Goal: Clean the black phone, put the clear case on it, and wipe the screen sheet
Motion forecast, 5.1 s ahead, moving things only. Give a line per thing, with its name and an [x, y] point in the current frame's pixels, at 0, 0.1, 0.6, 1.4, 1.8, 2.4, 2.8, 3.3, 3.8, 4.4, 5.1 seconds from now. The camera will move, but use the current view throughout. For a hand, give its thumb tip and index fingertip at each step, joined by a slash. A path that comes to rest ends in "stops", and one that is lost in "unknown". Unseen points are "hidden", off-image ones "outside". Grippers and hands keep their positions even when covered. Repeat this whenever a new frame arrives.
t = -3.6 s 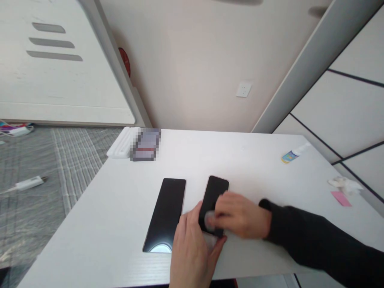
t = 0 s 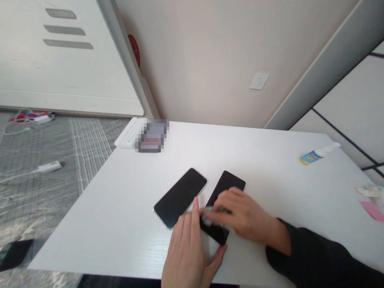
small grey cleaning cloth: [209, 215] [229, 176] [207, 223] [214, 194] [222, 200] [235, 181] [219, 201] [221, 212] [239, 181] [217, 218] [217, 223]
left hand: [215, 238]/[198, 200] [216, 238]/[198, 199] [218, 235]/[198, 200] [215, 239]/[193, 200] [217, 241]/[198, 197] [219, 233]/[199, 196] stops
right hand: [221, 204]/[215, 205] [227, 195]/[218, 194] [219, 213]/[214, 210] [213, 210]/[207, 207] [230, 201]/[223, 199] [234, 193]/[226, 192] [229, 200]/[219, 197] [233, 209]/[220, 210] [246, 187]/[230, 193] [231, 207]/[217, 205] [229, 225]/[218, 212]

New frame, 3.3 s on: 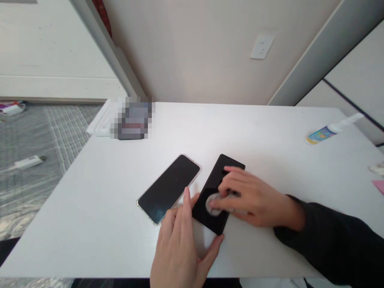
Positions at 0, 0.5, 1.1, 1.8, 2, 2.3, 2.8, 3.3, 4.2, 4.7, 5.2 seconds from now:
small grey cleaning cloth: [215, 204] [236, 168] [209, 210] [210, 216] [240, 172] [237, 185] [222, 221] [227, 178] [211, 206] [232, 160] [208, 208]
right hand: [228, 200]/[213, 201] [243, 174]/[225, 182] [226, 198]/[211, 196] [223, 218]/[211, 204] [243, 188]/[227, 187] [242, 198]/[225, 201] [240, 205]/[225, 206] [233, 189]/[217, 190] [229, 192]/[214, 194] [233, 177]/[218, 175] [224, 195]/[211, 189]

